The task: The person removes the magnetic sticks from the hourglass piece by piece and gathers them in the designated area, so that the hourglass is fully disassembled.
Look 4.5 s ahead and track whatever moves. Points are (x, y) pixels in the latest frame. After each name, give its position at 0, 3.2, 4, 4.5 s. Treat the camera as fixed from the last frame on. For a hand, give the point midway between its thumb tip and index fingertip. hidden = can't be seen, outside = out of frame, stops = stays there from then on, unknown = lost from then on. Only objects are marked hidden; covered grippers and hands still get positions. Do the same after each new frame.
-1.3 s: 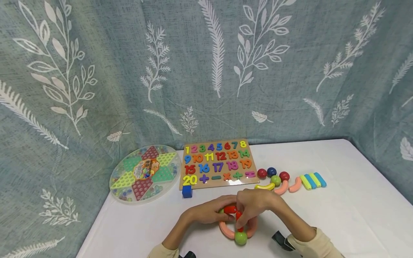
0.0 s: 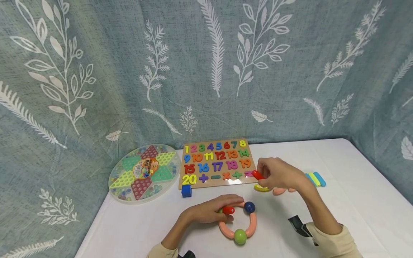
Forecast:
red magnetic stick: (257, 176) (325, 177) stops

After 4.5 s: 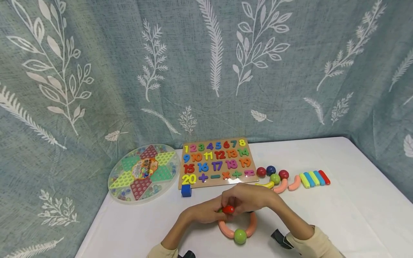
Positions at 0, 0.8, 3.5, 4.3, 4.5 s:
red magnetic stick: (228, 209) (230, 197) (329, 175) stops
pink curved magnetic stick: (253, 225) (253, 225) (243, 225) (240, 227) (240, 227)
pink curved magnetic stick: (225, 229) (225, 229) (216, 218) hidden hidden
green magnetic ball: (220, 211) (220, 211) (221, 199) hidden hidden
green magnetic ball: (240, 237) (240, 237) (225, 228) (223, 232) (223, 232)
left hand: (226, 207) (229, 207) (224, 198) (232, 212) (233, 211)
right hand: (222, 210) (221, 199) (299, 164) (232, 212) (231, 212)

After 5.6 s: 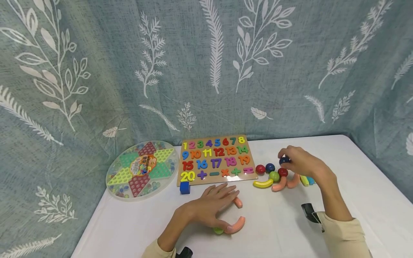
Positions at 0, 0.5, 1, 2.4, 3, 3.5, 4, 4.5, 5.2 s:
dark blue magnetic ball: (285, 161) (292, 171) (289, 172) (289, 176) stops
pink curved magnetic stick: (237, 201) (237, 201) (237, 201) (232, 205) (251, 178) (244, 190) (245, 186) stops
pink curved magnetic stick: (238, 226) (238, 226) (238, 226) (238, 226) (238, 226) (238, 226) (238, 226) (238, 226) (229, 232)
left hand: (227, 206) (221, 208) (220, 206) (216, 205) stops
right hand: (269, 163) (279, 171) (277, 173) (225, 200) (241, 180) (238, 192) (238, 188) (239, 184) (224, 230)

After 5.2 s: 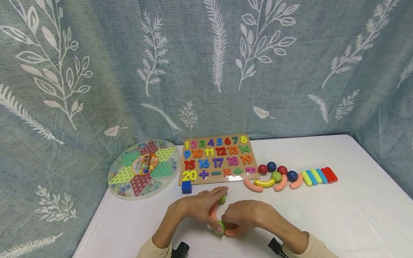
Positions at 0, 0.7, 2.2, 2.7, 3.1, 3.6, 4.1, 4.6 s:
pink curved magnetic stick: (232, 233) (243, 229) hidden (273, 195) stops
green magnetic ball: (222, 200) (223, 201) (220, 197) (228, 203) (232, 206) (264, 168) (265, 176) (264, 175)
left hand: (218, 205) (219, 206) (217, 196) (213, 204) (216, 206) (216, 207) (216, 206) (213, 209)
right hand: (227, 230) (237, 225) (238, 195) (219, 204) (223, 208) (250, 172) (254, 176) (249, 179)

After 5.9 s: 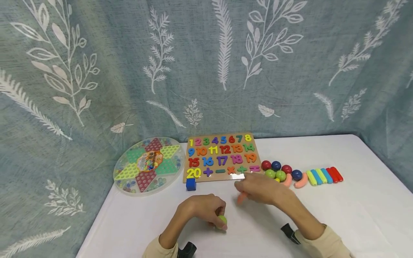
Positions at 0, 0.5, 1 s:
pink curved magnetic stick: (242, 197) (295, 195) (295, 195)
green magnetic ball: (221, 221) (224, 208) (263, 152)
left hand: (214, 221) (219, 206) (256, 152)
right hand: (235, 194) (283, 193) (285, 196)

